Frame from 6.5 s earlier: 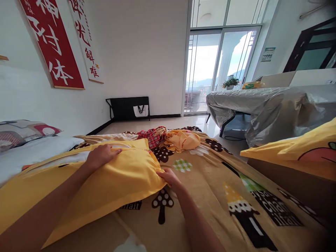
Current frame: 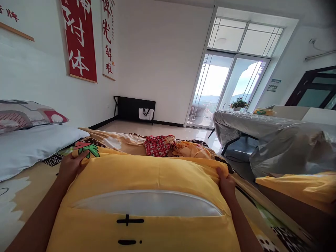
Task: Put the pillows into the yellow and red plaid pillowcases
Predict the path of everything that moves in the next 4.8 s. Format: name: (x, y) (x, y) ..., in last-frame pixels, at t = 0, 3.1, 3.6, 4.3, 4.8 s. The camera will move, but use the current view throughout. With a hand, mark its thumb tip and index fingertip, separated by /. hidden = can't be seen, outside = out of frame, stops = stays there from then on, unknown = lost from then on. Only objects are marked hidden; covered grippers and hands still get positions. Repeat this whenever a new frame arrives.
pillow in yellow pillowcase: (147, 203) (149, 199) (148, 201) (155, 202) (152, 200)
right hand: (217, 168)/(215, 170) (249, 249)/(241, 245) outside (179, 186)/(179, 168) (234, 216)/(228, 205)

